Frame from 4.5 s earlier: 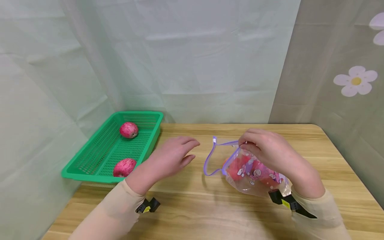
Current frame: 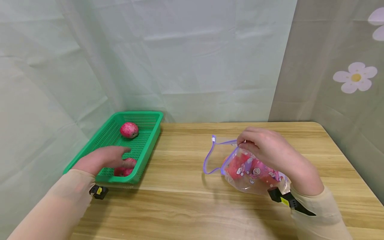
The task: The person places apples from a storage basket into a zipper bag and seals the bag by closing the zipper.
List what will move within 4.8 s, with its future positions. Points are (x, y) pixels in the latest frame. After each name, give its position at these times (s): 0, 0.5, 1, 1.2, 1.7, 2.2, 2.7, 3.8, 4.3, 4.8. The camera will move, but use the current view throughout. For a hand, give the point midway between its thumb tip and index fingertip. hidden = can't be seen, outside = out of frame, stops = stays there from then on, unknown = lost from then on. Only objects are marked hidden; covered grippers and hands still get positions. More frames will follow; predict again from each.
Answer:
streaked red apple: (125, 167) (125, 167) (126, 166) (126, 166) (132, 154) (133, 152) (132, 153) (131, 154) (129, 146) (131, 138)

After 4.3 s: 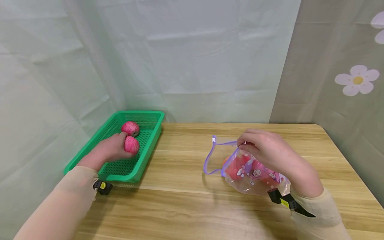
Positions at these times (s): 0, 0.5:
streaked red apple: (130, 145) (132, 137)
left hand: (123, 147) (125, 138)

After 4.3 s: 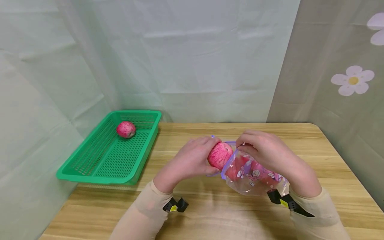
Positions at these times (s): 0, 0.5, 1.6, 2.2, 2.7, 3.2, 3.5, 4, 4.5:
streaked red apple: (220, 156) (219, 162) (230, 159) stops
left hand: (214, 158) (217, 158) (215, 166) (216, 164) (210, 161) (203, 156) (194, 152) (180, 143) (168, 137)

